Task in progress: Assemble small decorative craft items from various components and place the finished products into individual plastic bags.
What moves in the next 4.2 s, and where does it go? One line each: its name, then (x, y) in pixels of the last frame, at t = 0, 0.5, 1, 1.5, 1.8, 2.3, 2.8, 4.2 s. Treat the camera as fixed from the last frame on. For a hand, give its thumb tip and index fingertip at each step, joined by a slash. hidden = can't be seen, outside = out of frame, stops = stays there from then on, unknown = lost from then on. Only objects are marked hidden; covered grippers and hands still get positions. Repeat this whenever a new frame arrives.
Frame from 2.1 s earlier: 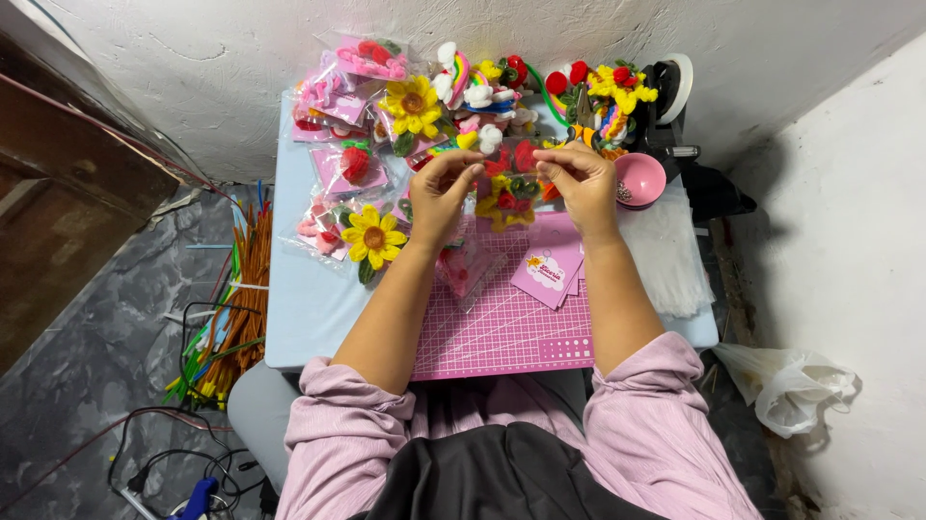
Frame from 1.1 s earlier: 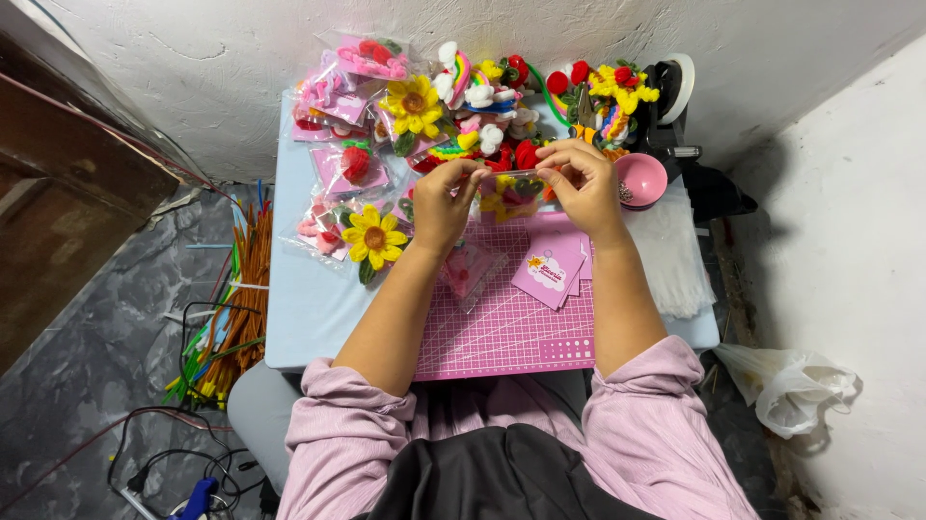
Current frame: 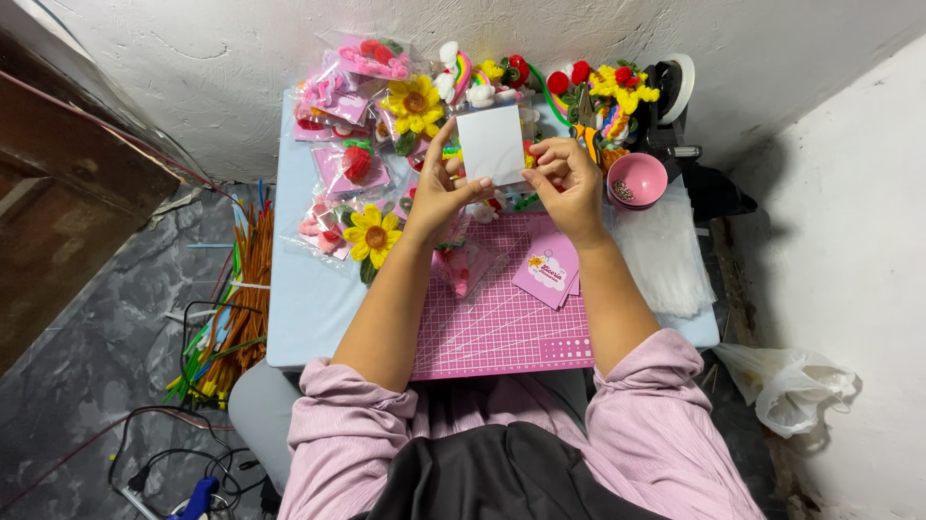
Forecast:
right hand: (525, 165)/(539, 164) (602, 131)/(610, 134) (703, 126)/(706, 132) (705, 122)/(700, 131) (700, 140)/(699, 147) (690, 150)/(693, 153) (692, 156)/(695, 155) (575, 157)/(580, 136)

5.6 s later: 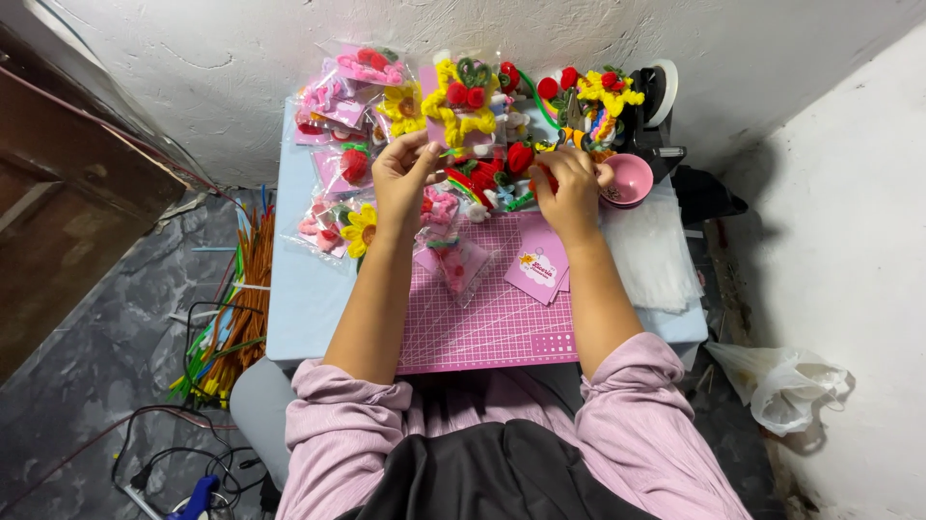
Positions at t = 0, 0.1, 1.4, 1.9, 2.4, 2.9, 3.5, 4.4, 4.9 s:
clear bag with yellow star clip on a card: (462, 104) (457, 98) (373, 179) (377, 151) stops
yellow pipe-cleaner star with red cherries: hidden hidden (557, 96) (561, 86) (499, 141) (605, 105) (621, 78) (600, 94) (600, 94)
left hand: (435, 144)/(430, 132) (427, 141)/(422, 127) (362, 201)/(348, 175) (364, 180)/(342, 160) (472, 153)/(469, 130) (400, 143)/(393, 120) (282, 141)/(268, 129) (289, 139)/(285, 129) (289, 141)/(284, 131)
right hand: (532, 167)/(539, 157) (541, 177)/(540, 171) (556, 114)/(560, 124) (584, 95)/(583, 99) (524, 131)/(522, 139) (628, 111)/(622, 112) (657, 75)/(654, 68) (534, 109)/(525, 79) (527, 104)/(521, 79)

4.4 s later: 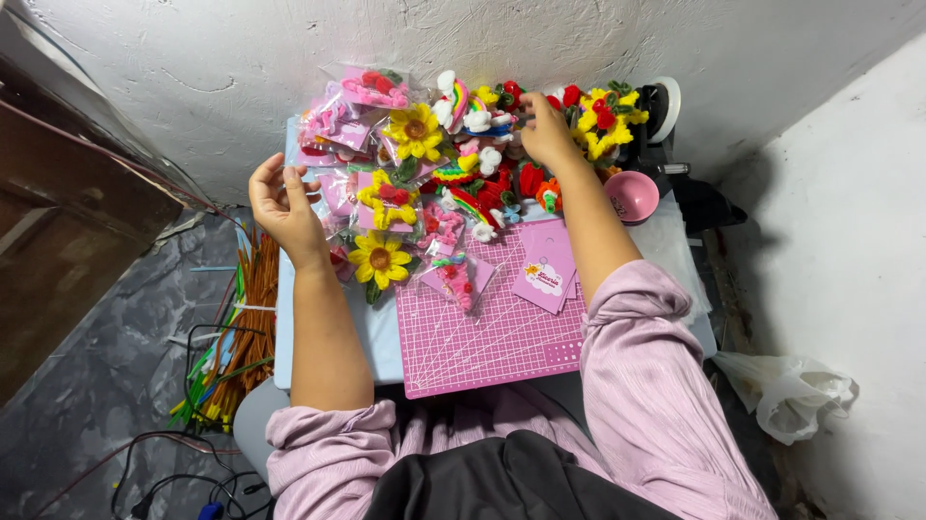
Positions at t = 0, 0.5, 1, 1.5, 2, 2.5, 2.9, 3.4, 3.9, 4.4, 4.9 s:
yellow pipe-cleaner star with red cherries: (496, 97) (496, 97) (496, 97) (486, 106) (531, 87) (562, 107) (507, 128) (465, 180) (459, 192) (464, 195) (469, 201)
pink pipe-cleaner rainbow with white clouds: (454, 101) (454, 101) (454, 101) (454, 101) (454, 101) (454, 101) (454, 101) (454, 101) (454, 101) (517, 130) (534, 125)
left hand: (285, 170)/(281, 159) (284, 171)/(279, 161) (287, 171)/(281, 160) (286, 171)/(280, 160) (290, 174)/(283, 162) (302, 169)/(301, 158) (429, 183)/(439, 170) (446, 185)/(440, 170) (445, 193)/(441, 175) (440, 196)/(437, 175) (453, 203)/(446, 178)
right hand: (530, 128)/(521, 99) (523, 123)/(517, 100) (517, 106)/(498, 83) (490, 109)/(477, 100) (554, 73)/(548, 68) (586, 86)/(581, 85) (532, 133)/(530, 125) (506, 180)/(493, 170) (484, 202)/(474, 177) (517, 170)/(515, 151) (522, 154)/(518, 146)

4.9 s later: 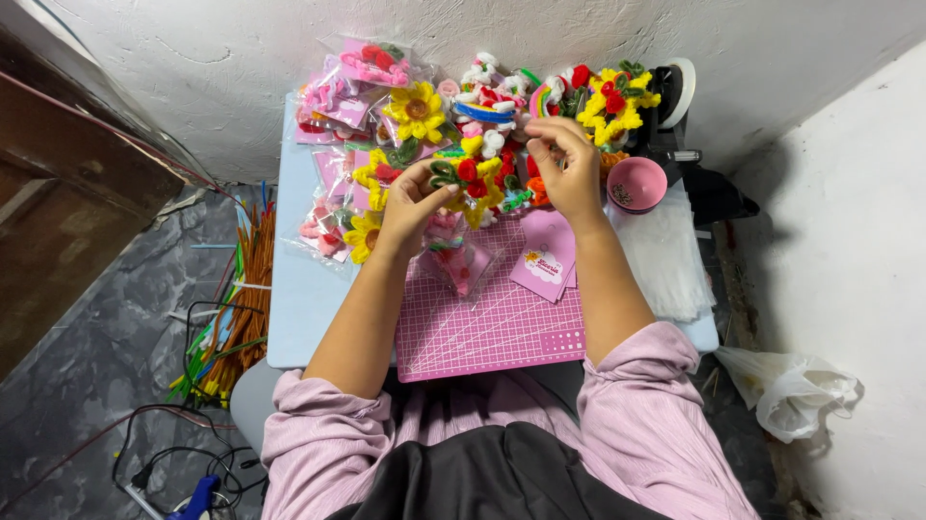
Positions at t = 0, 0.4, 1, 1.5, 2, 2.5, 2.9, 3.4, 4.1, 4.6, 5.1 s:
left hand: (458, 187)/(451, 161) (470, 186)/(453, 159) (468, 189)/(458, 178) (467, 183)/(462, 181) (473, 162)/(478, 163) (484, 200)/(474, 163) (485, 190)/(476, 164) (465, 179)/(477, 184) (461, 177)/(476, 179) (475, 192)/(454, 168) (485, 195)/(469, 167)
right hand: (530, 138)/(526, 129) (477, 184)/(478, 180) (475, 189)/(480, 168) (497, 159)/(499, 165) (486, 182)/(490, 170) (496, 176)/(507, 170) (492, 172)/(491, 153) (513, 154)/(516, 157) (498, 181)/(503, 151) (493, 167)/(502, 169) (507, 162)/(504, 150)

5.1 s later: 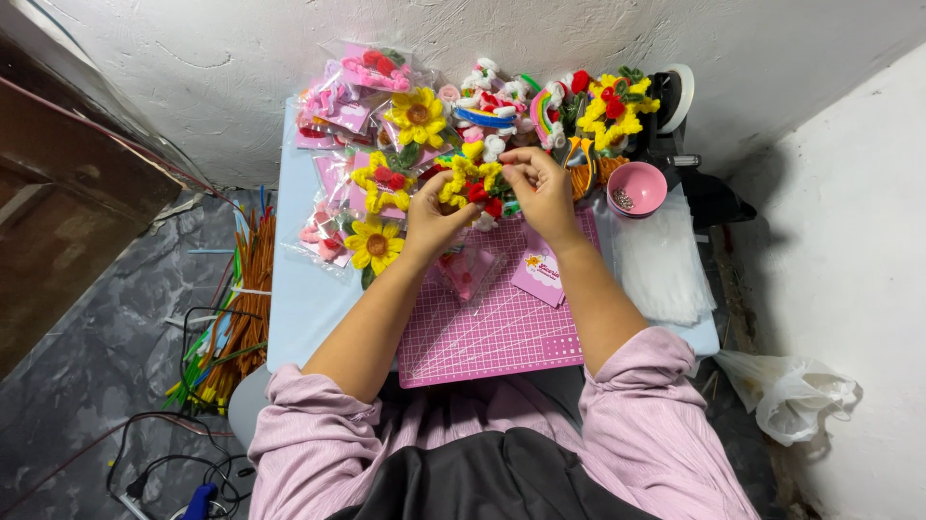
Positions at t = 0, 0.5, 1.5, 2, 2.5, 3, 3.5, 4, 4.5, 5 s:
yellow pipe-cleaner star with red cherries: (469, 179) (464, 175) (486, 224) (478, 217) (490, 203) (487, 196) (489, 201) (485, 201) (495, 212) (497, 211)
left hand: (482, 201)/(465, 173) (474, 191)/(456, 169) (488, 207)/(481, 203) (485, 206)/(478, 176) (477, 194)/(466, 186) (473, 192)/(457, 193) (485, 202)/(483, 173) (485, 201)/(479, 180) (486, 195)/(480, 180) (483, 192)/(477, 188)
right hand: (503, 168)/(500, 156) (504, 181)/(503, 173) (490, 182)/(495, 186) (482, 205)/(487, 196) (522, 157)/(530, 134) (484, 193)/(500, 148) (488, 197)/(488, 173) (529, 163)/(517, 139) (489, 193)/(489, 193) (531, 163)/(526, 132)

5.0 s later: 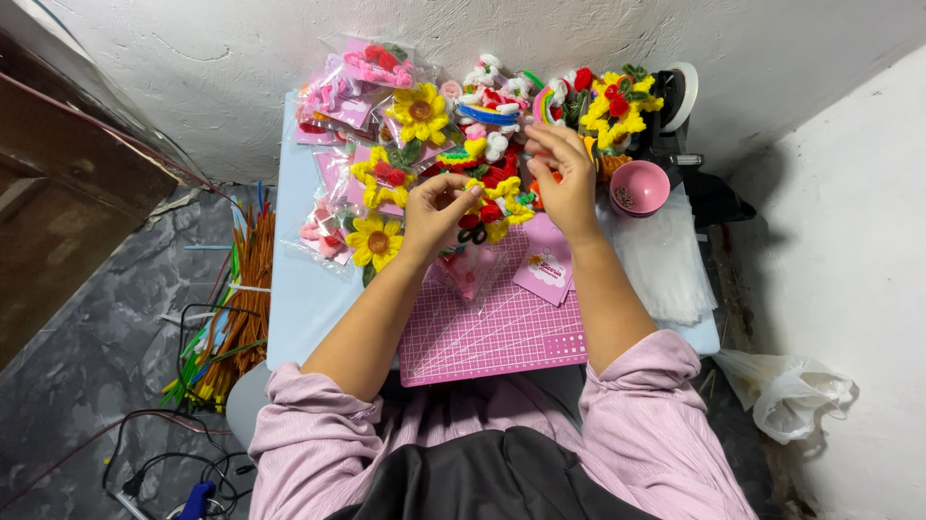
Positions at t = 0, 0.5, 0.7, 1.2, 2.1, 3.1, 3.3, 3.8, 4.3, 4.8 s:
yellow pipe-cleaner star with red cherries: (496, 207) (493, 209) (492, 197) (487, 194) (479, 193) (485, 172) (484, 171) stops
left hand: (482, 188)/(476, 183) (491, 200)/(485, 188) (485, 192)/(480, 183) (476, 191)/(471, 174) (470, 179)/(468, 181) (494, 197)/(478, 165) (485, 197)/(468, 166) (478, 195)/(459, 162) stops
right hand: (531, 158)/(527, 127) (497, 176)/(492, 184) (517, 156)/(504, 160) (493, 189)/(497, 171) (492, 195)/(495, 173) (486, 193)/(493, 182) (484, 193)/(494, 184) (532, 152)/(531, 157) (497, 172)/(511, 180) (479, 189)/(493, 186)

